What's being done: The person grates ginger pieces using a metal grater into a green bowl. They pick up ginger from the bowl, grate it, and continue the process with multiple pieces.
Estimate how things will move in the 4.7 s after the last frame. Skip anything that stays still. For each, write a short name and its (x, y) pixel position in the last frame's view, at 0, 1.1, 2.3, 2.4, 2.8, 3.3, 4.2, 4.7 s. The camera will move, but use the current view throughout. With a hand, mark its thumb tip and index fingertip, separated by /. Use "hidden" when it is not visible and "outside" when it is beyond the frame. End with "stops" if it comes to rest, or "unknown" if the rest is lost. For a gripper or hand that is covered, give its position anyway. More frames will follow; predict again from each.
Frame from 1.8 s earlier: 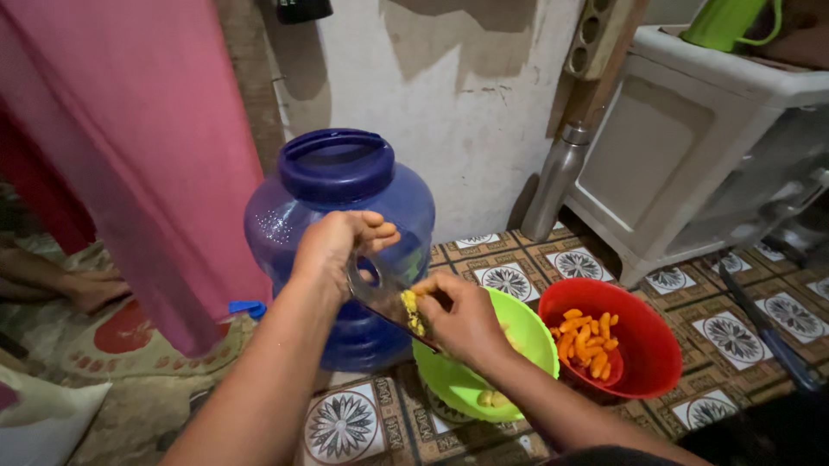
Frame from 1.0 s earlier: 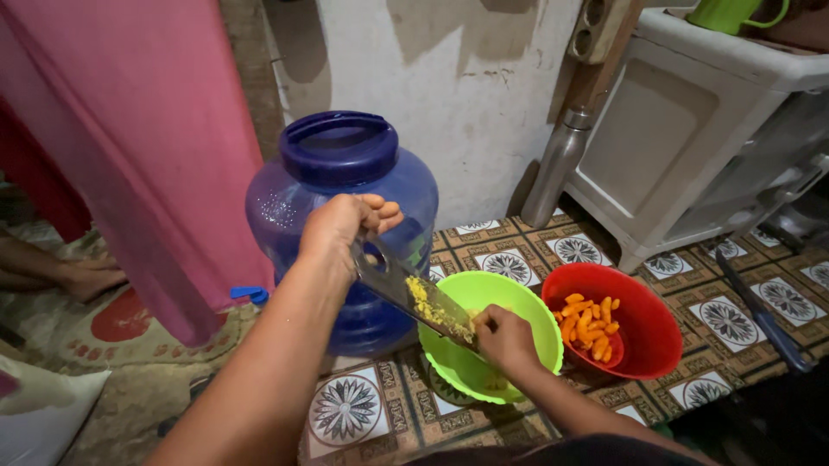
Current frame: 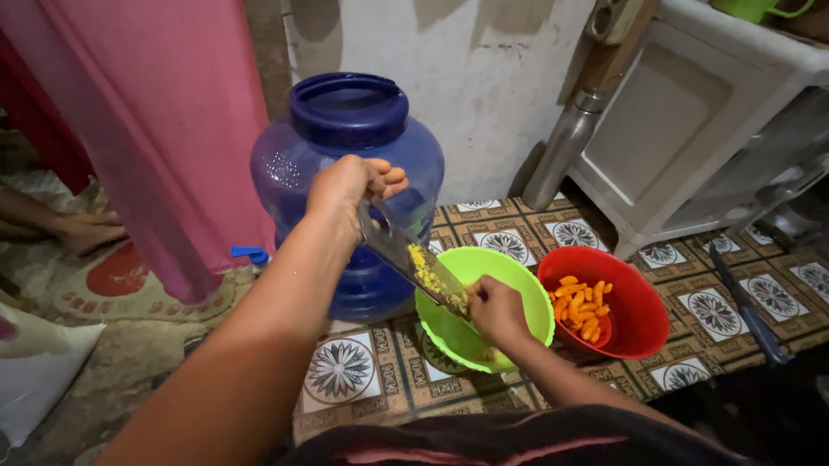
flat metal grater: (414, 263) (431, 267) (438, 260) stops
peeled ginger piece: (468, 296) (480, 300) (475, 290) (487, 306) (485, 297) (473, 284) (458, 270) (464, 275)
left hand: (378, 184)/(391, 165) (371, 158)/(386, 160) (405, 195)/(407, 173) (405, 194)/(407, 172) (408, 192)/(414, 174) (403, 192)/(411, 173) (408, 189)/(413, 171) (412, 190)/(414, 174)
right hand: (465, 288)/(466, 289) (485, 302)/(484, 299) (475, 288)/(478, 290) (486, 300)/(487, 301) (486, 296)/(491, 299) (477, 285)/(479, 287) (473, 278)/(473, 279) (479, 284)/(476, 284)

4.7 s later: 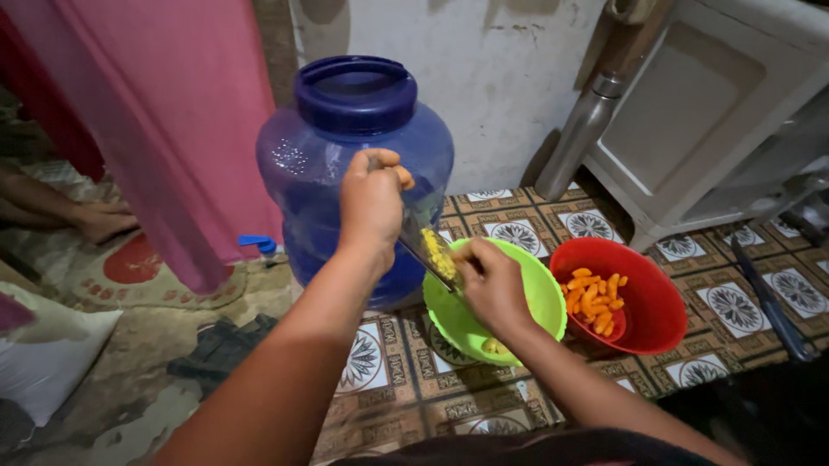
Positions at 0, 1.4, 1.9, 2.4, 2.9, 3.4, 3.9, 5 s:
flat metal grater: (425, 246) (407, 261) (360, 319) (362, 305) (348, 291) (339, 281) (338, 284) (345, 283)
peeled ginger piece: (452, 261) (465, 299) (456, 319) (436, 307) (408, 299) (392, 288) (385, 290) (412, 290)
left hand: (395, 173)/(398, 155) (370, 175)/(364, 156) (273, 261)/(292, 257) (301, 267)/(299, 252) (290, 247)/(292, 231) (280, 238)/(280, 223) (282, 239)/(281, 222) (287, 240)/(286, 222)
right hand: (467, 270)/(464, 270) (471, 305)/(468, 306) (457, 320)/(454, 315) (441, 304)/(436, 307) (425, 305)/(418, 304) (411, 296)/(408, 293) (411, 295)/(405, 294) (419, 289)/(418, 295)

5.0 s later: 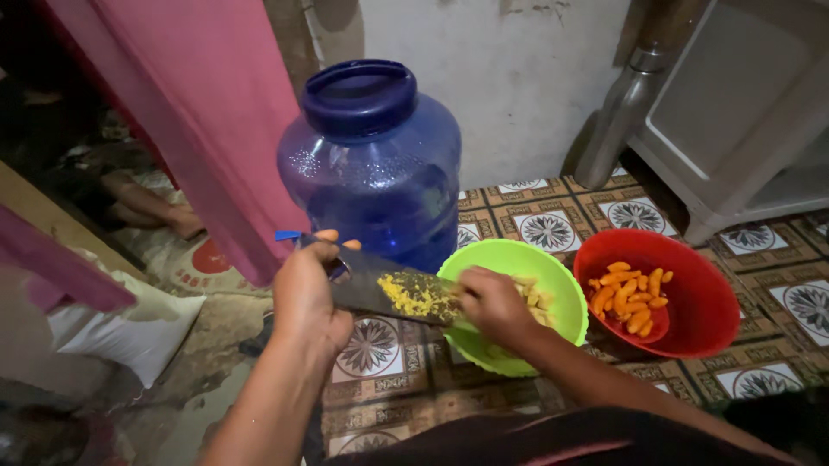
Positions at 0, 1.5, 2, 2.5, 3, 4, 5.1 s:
peeled ginger piece: (456, 295) (469, 305) (457, 302) (418, 293) (428, 290) (441, 285) (435, 282)
left hand: (332, 248)/(331, 232) (330, 251)/(330, 236) (327, 253)/(328, 237) (331, 252)/(331, 235) (336, 250)/(334, 232) (350, 247)/(346, 227) (347, 244)/(342, 226)
right hand: (463, 294)/(462, 300) (475, 306)/(472, 304) (461, 304)/(460, 300) (435, 294)/(433, 298) (440, 293)/(433, 295) (447, 285)/(440, 280) (448, 289)/(444, 285)

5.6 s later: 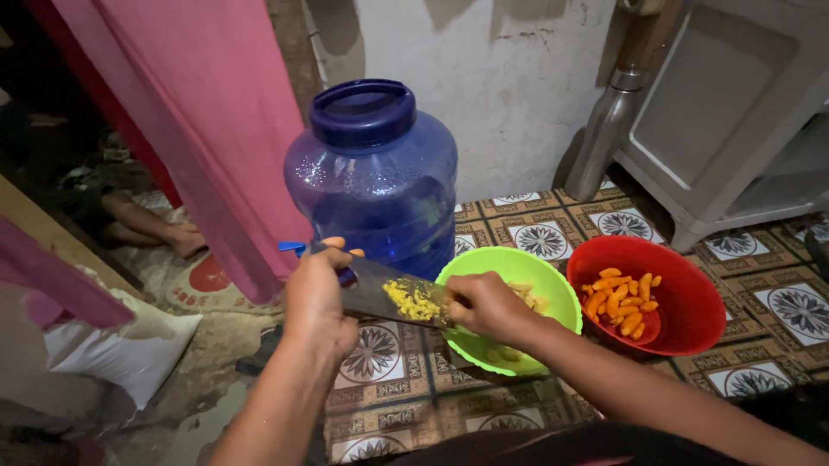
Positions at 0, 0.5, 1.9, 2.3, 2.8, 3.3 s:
peeled ginger piece: (447, 299) (462, 314) (468, 312) (458, 306) (468, 307) (457, 304)
right hand: (450, 308)/(451, 306) (462, 314)/(463, 317) (474, 318)/(473, 321) (460, 306)/(460, 310) (465, 306)/(465, 307) (459, 304)/(457, 306)

